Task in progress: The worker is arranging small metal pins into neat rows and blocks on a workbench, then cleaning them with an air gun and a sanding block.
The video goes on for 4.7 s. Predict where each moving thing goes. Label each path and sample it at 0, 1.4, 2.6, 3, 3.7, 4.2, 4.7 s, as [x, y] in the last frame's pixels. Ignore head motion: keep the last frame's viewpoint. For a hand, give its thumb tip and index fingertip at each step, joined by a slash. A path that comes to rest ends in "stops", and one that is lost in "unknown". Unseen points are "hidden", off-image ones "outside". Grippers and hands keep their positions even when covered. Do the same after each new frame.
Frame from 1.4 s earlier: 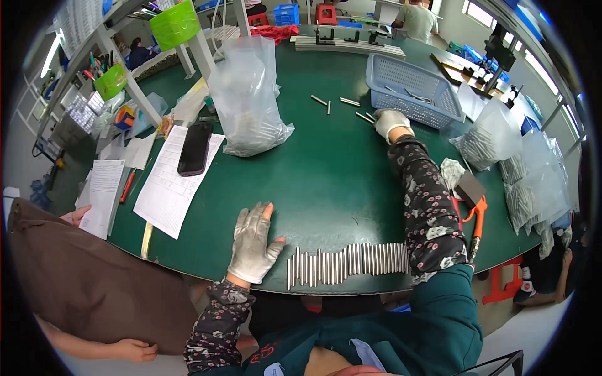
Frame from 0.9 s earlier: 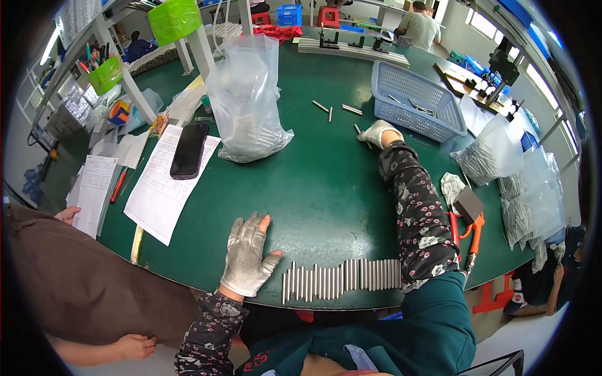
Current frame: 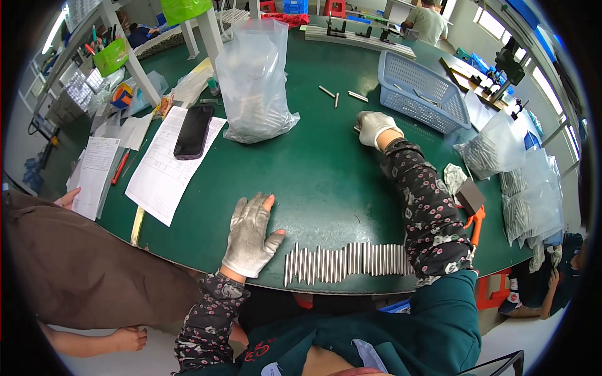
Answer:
small bunch of metal pins: [357, 129] [275, 234] hidden hidden hidden hidden hidden
pair of metal pins: [358, 96] [358, 96] [358, 96] [352, 95] [349, 101] [347, 104] [346, 107]
left hand: [289, 234]/[268, 196] [272, 244]/[264, 229] [295, 284]/[304, 239] [300, 293]/[309, 248] [302, 295]/[309, 249] unknown
right hand: [364, 131]/[361, 126] [282, 233]/[271, 226] [415, 146]/[411, 142] [360, 100]/[355, 93] [355, 105]/[353, 100] [354, 107]/[351, 102] [355, 107]/[345, 102]

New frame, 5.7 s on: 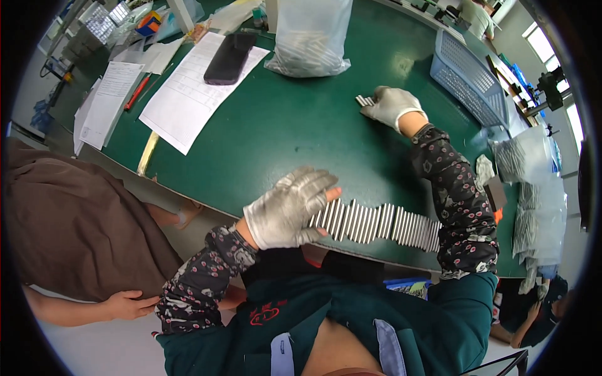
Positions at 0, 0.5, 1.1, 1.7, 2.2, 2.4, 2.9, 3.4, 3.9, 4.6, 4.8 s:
row of metal pins: [381, 223] [381, 223] [376, 224] [383, 226] [378, 228] [377, 225] [385, 229] [391, 227] stops
pair of metal pins: [364, 101] [318, 128] hidden hidden hidden hidden hidden hidden hidden hidden hidden
left hand: [324, 235]/[341, 188] [316, 160]/[313, 122] [306, 236]/[318, 160] [331, 235]/[351, 193] [317, 234]/[343, 174] [316, 237]/[327, 183] [316, 234]/[332, 186] [382, 241]/[401, 204] [401, 252]/[422, 209] [411, 258]/[435, 222] [410, 258]/[429, 223]
right hand: [364, 111]/[377, 104] [315, 134]/[317, 137] [383, 216]/[398, 183] [339, 235]/[364, 190] [344, 242]/[368, 192] [359, 241]/[383, 195] [361, 240]/[386, 199] [403, 222]/[406, 206] [437, 225]/[438, 212] [418, 259]/[439, 230] [416, 260]/[437, 231]

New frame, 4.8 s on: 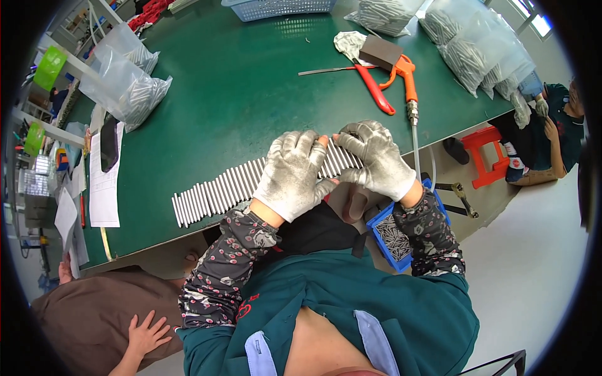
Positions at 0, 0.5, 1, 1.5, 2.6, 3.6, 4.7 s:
left hand: [333, 182]/[322, 137] [345, 199]/[340, 144] [353, 196]/[349, 139] [350, 187]/[350, 131] [342, 185]/[328, 127] [327, 193]/[323, 128] [320, 190]/[317, 129]
right hand: [338, 181]/[338, 137] [368, 180]/[376, 155] [370, 173]/[379, 151] [369, 168]/[378, 149] [372, 177]/[374, 147] [370, 178]/[375, 147] [342, 197]/[340, 171]

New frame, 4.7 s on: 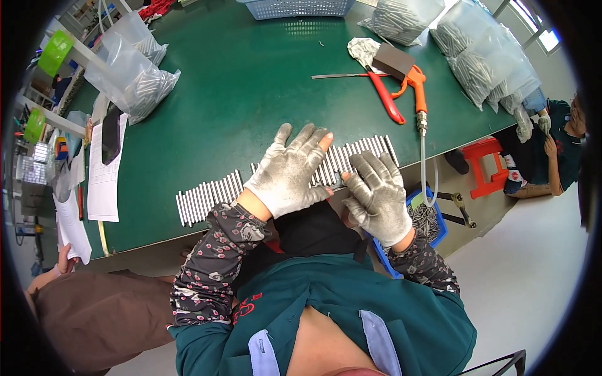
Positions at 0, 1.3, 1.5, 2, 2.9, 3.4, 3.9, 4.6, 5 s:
white cloth rag: [362, 51] [362, 51] [362, 51] [362, 51] [362, 51] [362, 51] [362, 51] [360, 40] [359, 35]
row of metal pins: [287, 176] [295, 168] [299, 166] [298, 168] [300, 169] stops
left hand: [325, 194]/[326, 133] [231, 220]/[194, 168] [253, 227]/[218, 166] [233, 232]/[207, 169] [273, 216]/[254, 146] [274, 214]/[257, 145] [266, 222]/[250, 163] [256, 209]/[246, 167] [259, 214]/[248, 170]
right hand: [346, 202]/[346, 177] [340, 203]/[332, 179] [339, 201]/[331, 179] [342, 201]/[333, 176] [283, 201]/[285, 155] [278, 201]/[275, 158] [272, 236]/[262, 184] [322, 83]/[327, 52] [362, 37]/[368, 38]

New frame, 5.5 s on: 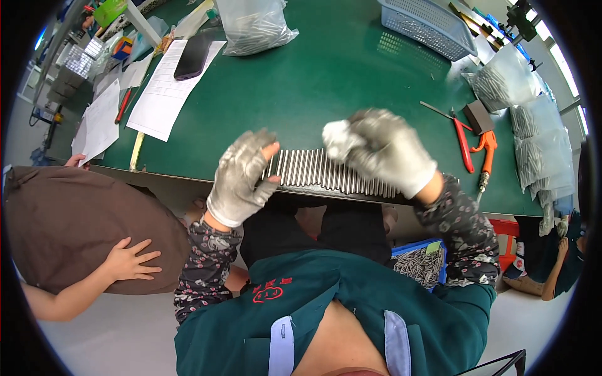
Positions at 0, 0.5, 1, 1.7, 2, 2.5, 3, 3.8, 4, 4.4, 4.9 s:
white cloth rag: [340, 140] [319, 139] [291, 136] [271, 145] [309, 125] [266, 153] [270, 121] [284, 126] [272, 146] [351, 110] [365, 122]
row of metal pins: [348, 174] [359, 177] [356, 179] [352, 180] [356, 171] [347, 179] [350, 173] [352, 171] [350, 173] [361, 173] [358, 172]
left hand: [285, 179]/[281, 142] [296, 199]/[297, 173] [285, 185]/[278, 173] [284, 185]/[269, 172] [296, 210]/[296, 177] [291, 205]/[293, 188] [287, 200]/[291, 187] [289, 199]/[296, 184] [288, 200]/[296, 182] [300, 205]/[305, 184] [317, 220]/[335, 185]
right hand: [355, 145]/[354, 128] [323, 151]/[317, 133] [289, 147]/[295, 133] [275, 151]/[278, 131] [299, 118]/[306, 103] [275, 155]/[280, 140] [268, 131]/[276, 120] [286, 132]/[288, 123] [279, 148]/[282, 138] [335, 99]/[343, 88] [353, 113]/[357, 99]

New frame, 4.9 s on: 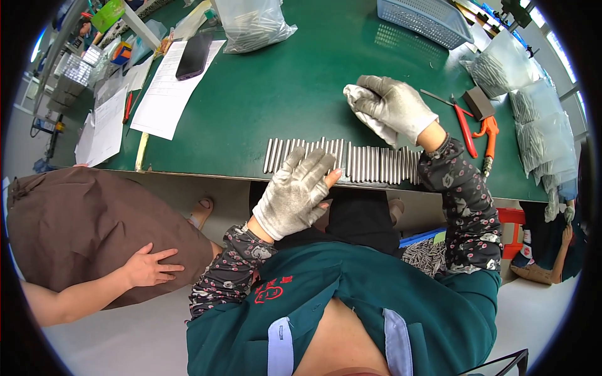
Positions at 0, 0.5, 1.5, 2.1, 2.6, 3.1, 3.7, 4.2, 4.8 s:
white cloth rag: [365, 109] [327, 142] [375, 143] [408, 106] [422, 138] [375, 159] [404, 107] [404, 107] [437, 168]
row of metal pins: [361, 163] [358, 170] [365, 162] [371, 165] [376, 167] [378, 168] [380, 168] [390, 163] [378, 168]
left hand: [323, 210]/[340, 172] [331, 205]/[344, 180] [353, 224]/[377, 187] [358, 212]/[374, 190] [386, 227]/[416, 196] unknown
right hand: [352, 102]/[356, 88] [336, 129]/[331, 122] [376, 142]/[375, 130] [408, 89]/[408, 90] [421, 125]/[424, 120] [388, 146]/[383, 136] [447, 186]/[463, 160] [413, 210]/[434, 180] [411, 213]/[426, 183]

